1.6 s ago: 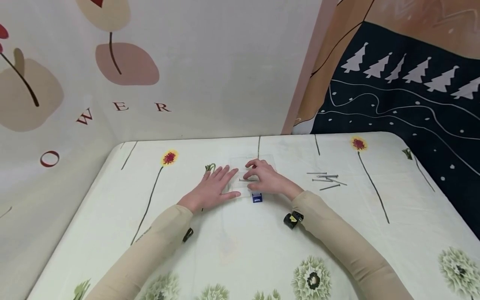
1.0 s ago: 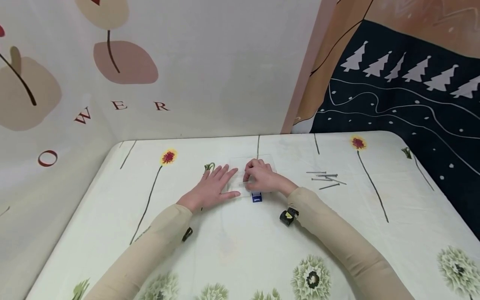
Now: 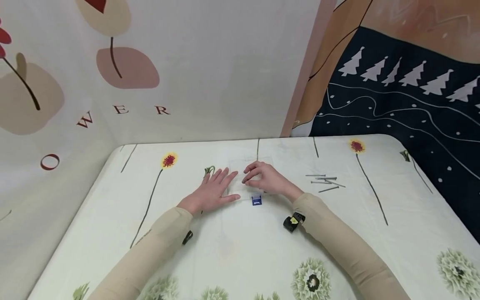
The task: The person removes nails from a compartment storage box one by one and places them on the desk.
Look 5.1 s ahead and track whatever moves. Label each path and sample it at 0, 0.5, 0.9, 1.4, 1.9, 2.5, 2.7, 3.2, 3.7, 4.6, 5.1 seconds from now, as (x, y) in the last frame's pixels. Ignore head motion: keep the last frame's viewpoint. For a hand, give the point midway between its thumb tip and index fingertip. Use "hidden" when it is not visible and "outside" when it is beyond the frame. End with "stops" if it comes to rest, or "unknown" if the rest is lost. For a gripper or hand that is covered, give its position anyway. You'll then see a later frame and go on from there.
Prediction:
long steel nail: (248, 183) (254, 177) (267, 181) (286, 183) (307, 181) (324, 194) (324, 194) (328, 202) stops
right hand: (238, 183) (244, 177) (258, 182) (275, 184) (297, 181) (313, 193) (313, 192) (310, 186) (297, 186) (270, 186) (266, 186)

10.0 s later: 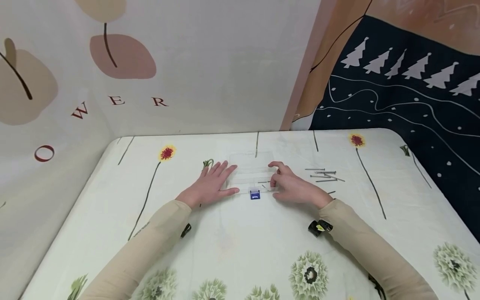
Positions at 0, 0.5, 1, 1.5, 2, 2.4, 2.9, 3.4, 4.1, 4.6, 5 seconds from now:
short steel nail: (272, 187) (272, 187) (273, 186) (277, 180) (283, 180) (297, 180) (315, 183) (334, 186) (347, 185) stops
right hand: (268, 193) (268, 191) (267, 190) (271, 181) (279, 178) (292, 178) (310, 182) (328, 187) (341, 187) (342, 186) (341, 179)

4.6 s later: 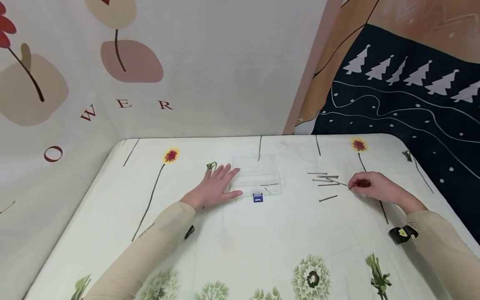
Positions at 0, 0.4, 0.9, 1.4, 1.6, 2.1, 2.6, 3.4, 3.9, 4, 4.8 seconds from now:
right hand: (344, 190) (344, 184) (328, 185) (309, 187) (302, 187) (285, 182) (275, 180) (265, 189) (264, 196) stops

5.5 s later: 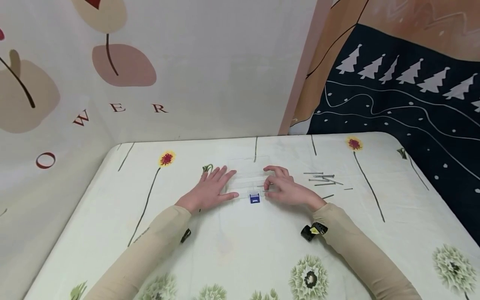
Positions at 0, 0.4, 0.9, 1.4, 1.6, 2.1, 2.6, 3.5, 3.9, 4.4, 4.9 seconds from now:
short steel nail: (265, 190) (266, 190) (270, 183) (285, 182) (292, 183) (321, 184) (352, 198) (345, 191) stops
right hand: (260, 194) (261, 193) (265, 184) (280, 183) (286, 184) (316, 186) (349, 200) (342, 192) (337, 184) (312, 184) (284, 186)

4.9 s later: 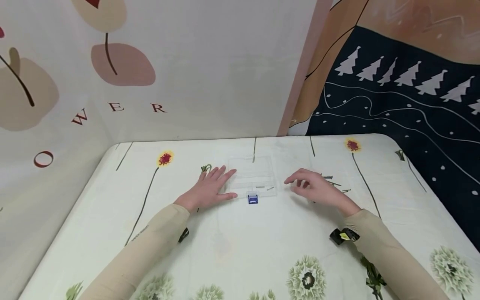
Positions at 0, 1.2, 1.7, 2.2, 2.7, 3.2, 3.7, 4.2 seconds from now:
right hand: (282, 186) (265, 195) (265, 198) (265, 198) (265, 196) (264, 194) (264, 192) (265, 188)

